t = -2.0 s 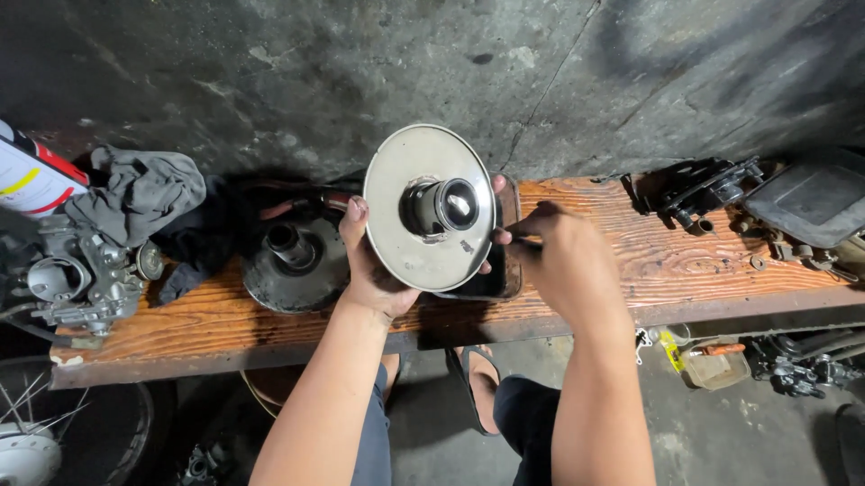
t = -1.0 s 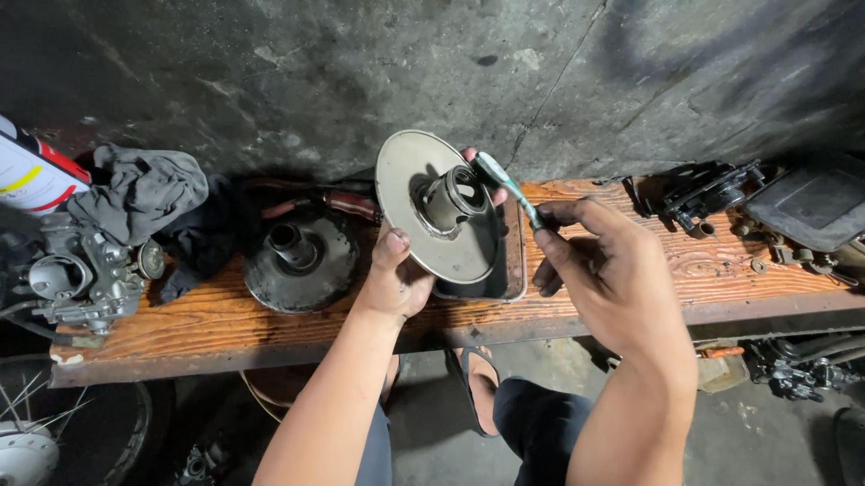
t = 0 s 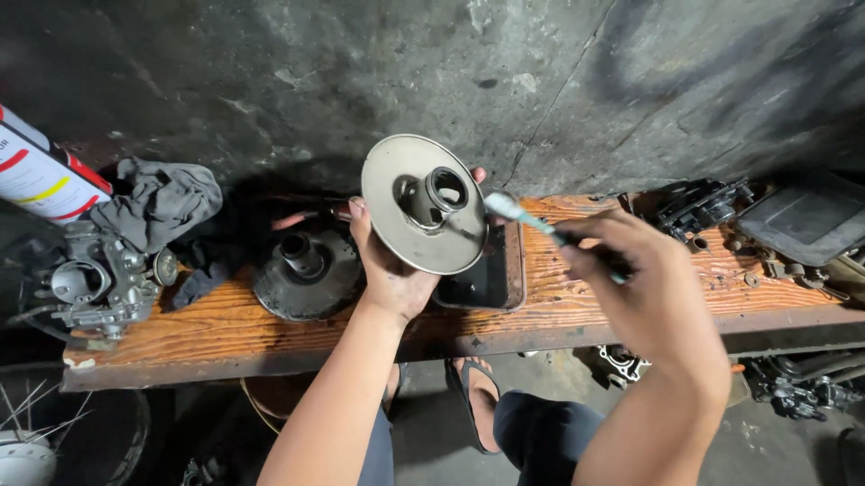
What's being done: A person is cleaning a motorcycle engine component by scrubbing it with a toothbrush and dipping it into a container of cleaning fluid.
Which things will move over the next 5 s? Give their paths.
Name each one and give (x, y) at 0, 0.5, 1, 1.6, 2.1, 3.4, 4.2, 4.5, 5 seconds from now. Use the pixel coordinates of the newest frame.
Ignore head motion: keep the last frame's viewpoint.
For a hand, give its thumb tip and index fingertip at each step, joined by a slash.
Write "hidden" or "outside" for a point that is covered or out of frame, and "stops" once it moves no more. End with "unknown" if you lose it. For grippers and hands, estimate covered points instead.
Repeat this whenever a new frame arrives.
silver metal pulley sheave with slotted hub: (424, 204) (434, 207) (434, 206) (469, 226) (468, 221) (458, 215) (481, 210) (509, 203) (482, 210)
green and white toothbrush: (557, 235) (513, 236) (541, 226) (540, 241) (541, 222) (590, 212) (555, 194) (612, 180) (579, 177)
left hand: (355, 200)/(441, 157) (371, 205)/(462, 161) (399, 222)/(453, 158) (472, 273)/(458, 159) (465, 254)/(459, 158) (491, 279)/(428, 145) (522, 269)/(451, 149) (499, 285)/(403, 140) (488, 256)/(465, 174)
right hand: (565, 250)/(555, 236) (514, 247)/(508, 238) (551, 239)/(552, 228) (543, 252)/(543, 237) (551, 228)/(555, 221) (603, 204)/(592, 237) (505, 217)/(517, 223) (561, 195)/(574, 211) (541, 196)/(544, 213)

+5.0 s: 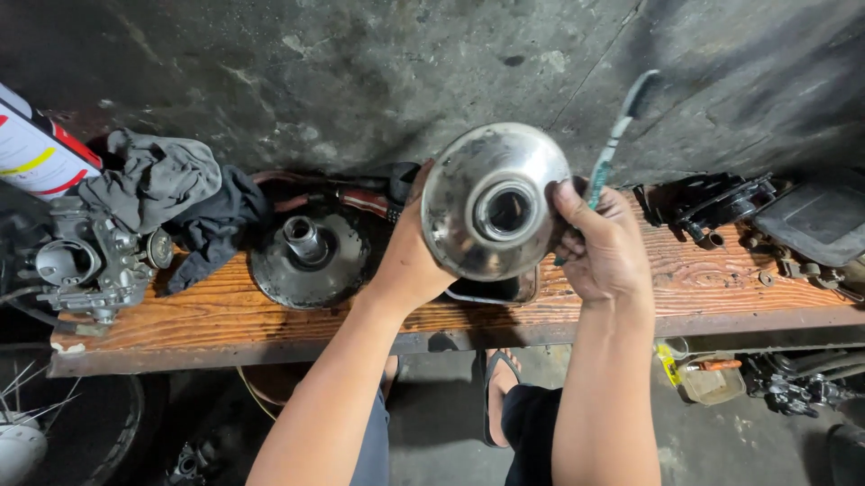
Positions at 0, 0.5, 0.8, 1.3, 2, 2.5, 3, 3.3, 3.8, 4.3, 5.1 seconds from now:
silver metal pulley sheave with slotted hub: (497, 201) (455, 187) (449, 184) (453, 186) (465, 196) (460, 191) (459, 194) (467, 198) (477, 204) (468, 200) (469, 199)
green and white toothbrush: (603, 169) (568, 183) (529, 233) (531, 235) (519, 198) (563, 210) (544, 238) (555, 189) (518, 227) (560, 209) (534, 202)
left hand: (502, 250)/(481, 162) (482, 234)/(464, 163) (477, 228)/(460, 168) (474, 221)/(461, 177) (467, 219)/(457, 193) (463, 213)/(451, 192) (465, 218)/(449, 185) (480, 221)/(462, 182) (485, 226)/(475, 191) (483, 216)/(466, 178) (480, 229)/(461, 185)
right hand: (560, 188)/(562, 207) (590, 189)/(570, 217) (529, 244)/(530, 236) (533, 245)/(525, 235) (521, 221)/(525, 202) (574, 217)/(576, 209) (545, 253)/(538, 244) (564, 209)/(569, 196) (521, 236)/(514, 211) (570, 220)/(568, 210) (540, 215)/(536, 199)

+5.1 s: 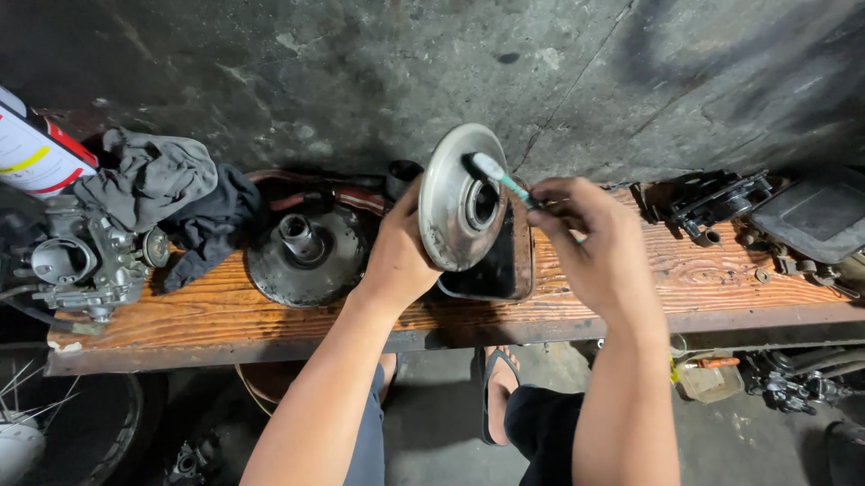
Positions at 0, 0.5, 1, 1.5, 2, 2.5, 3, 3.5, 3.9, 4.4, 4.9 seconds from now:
silver metal pulley sheave with slotted hub: (464, 197) (455, 193) (454, 190) (458, 191) (469, 197) (456, 190) (445, 191) (448, 202) (443, 203) stops
green and white toothbrush: (528, 200) (526, 241) (521, 234) (573, 193) (509, 225) (581, 201) (541, 220) (484, 227) (500, 217) (524, 233) (521, 223)
left hand: (475, 227)/(455, 183) (470, 226)/(454, 191) (471, 223)/(453, 181) (477, 223)/(461, 184) (487, 230)/(466, 183) (475, 219)/(444, 162) (467, 214)/(424, 165) (464, 220)/(433, 175) (446, 219)/(419, 179) (420, 207)/(393, 168) (397, 198)/(384, 172)
right hand: (534, 213)/(530, 197) (540, 250)/(529, 233) (525, 245)/(524, 238) (578, 208)/(579, 196) (515, 227)/(512, 218) (588, 212)/(586, 199) (554, 230)/(547, 222) (500, 241)/(490, 227) (516, 236)/(511, 228) (526, 248)/(530, 239) (533, 240)/(527, 226)

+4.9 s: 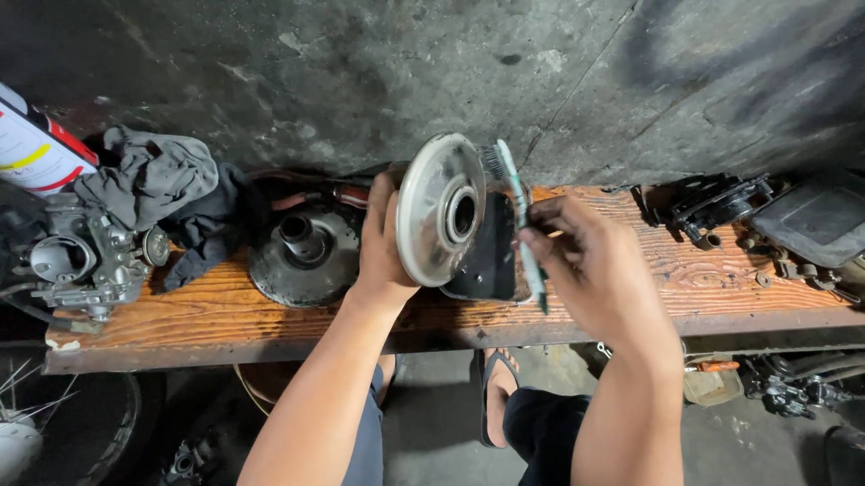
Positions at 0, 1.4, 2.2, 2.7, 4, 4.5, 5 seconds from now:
silver metal pulley sheave with slotted hub: (442, 209) (452, 205) (453, 201) (455, 197) (433, 185) (434, 188) (433, 194)
green and white toothbrush: (523, 224) (528, 243) (531, 239) (563, 176) (507, 250) (566, 215) (535, 238)
left hand: (398, 198)/(385, 173) (438, 201)/(423, 199) (381, 225)/(374, 224) (379, 221)/(375, 220) (446, 200)/(434, 184) (453, 204)/(427, 182) (454, 206)/(424, 183)
right hand: (535, 241)/(528, 227) (513, 250)/(520, 248) (524, 250)/(529, 248) (570, 191)/(574, 181) (519, 265)/(511, 250) (572, 225)/(568, 215) (545, 259)/(538, 245)

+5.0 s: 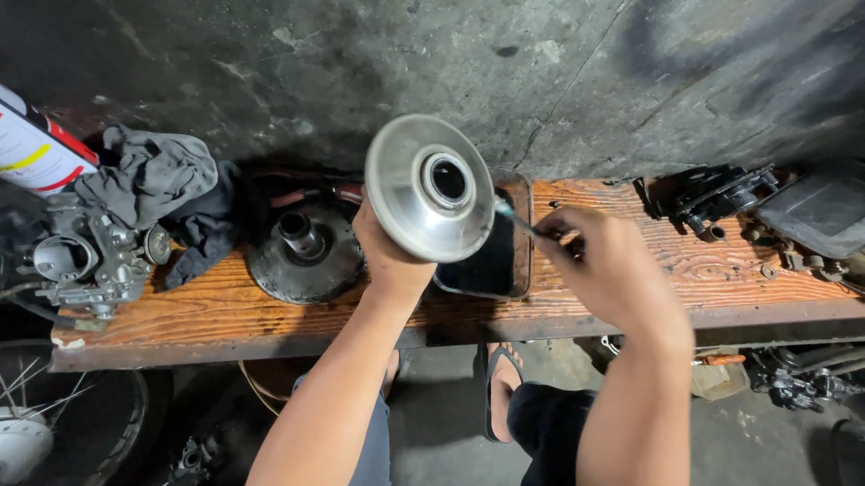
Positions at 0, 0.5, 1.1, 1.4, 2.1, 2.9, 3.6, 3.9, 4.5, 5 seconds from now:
silver metal pulley sheave with slotted hub: (431, 188) (426, 188) (422, 191) (422, 193) (424, 193) (432, 189) (433, 187) (428, 185) (441, 191) (451, 195)
green and white toothbrush: (534, 231) (485, 297) (510, 278) (526, 261) (519, 241) (540, 222) (516, 245) (558, 228) (518, 236) (498, 222)
left hand: (452, 200)/(421, 176) (452, 193)/(425, 169) (433, 196)/(415, 173) (422, 195)/(412, 173) (398, 185)/(405, 166) (385, 185)/(404, 167) (399, 190)/(405, 203) (397, 191)/(410, 194) (464, 221)/(435, 194) (454, 215)/(441, 197)
right hand: (544, 252)/(538, 239) (491, 307)/(491, 303) (520, 283)/(521, 280) (530, 264)/(530, 255) (516, 253)/(513, 238) (550, 232)/(545, 233) (515, 252)/(510, 239) (573, 229)/(565, 217) (518, 225)/(531, 232) (501, 230)/(493, 211)

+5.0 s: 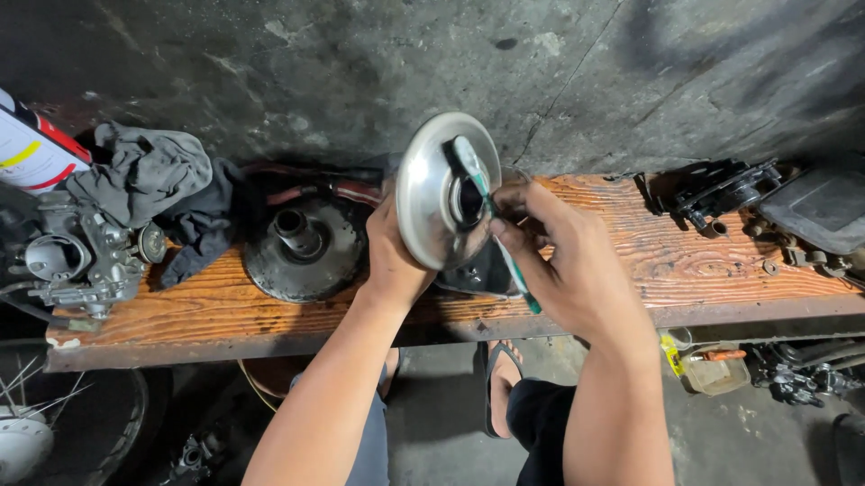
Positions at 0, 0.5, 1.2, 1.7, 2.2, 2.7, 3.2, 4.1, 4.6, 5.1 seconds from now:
green and white toothbrush: (495, 219) (525, 223) (526, 188) (498, 181) (527, 228) (527, 216) (541, 209) (518, 197) (527, 198) (552, 194)
left hand: (450, 211)/(437, 193) (467, 209)/(434, 184) (472, 206)/(430, 169) (487, 223)/(449, 173) (469, 216)/(433, 161) (468, 211)/(436, 165) (461, 214)/(440, 197) (473, 223)/(454, 206) (479, 222)/(459, 194) (466, 205)/(443, 183)
right hand: (497, 227)/(489, 208) (532, 237)/(529, 228) (545, 200)/(538, 196) (514, 190)/(504, 176) (543, 240)/(525, 221) (538, 223)/(538, 213) (557, 225)/(538, 211) (538, 200)/(522, 192) (541, 200)/(528, 191) (571, 203)/(561, 192)

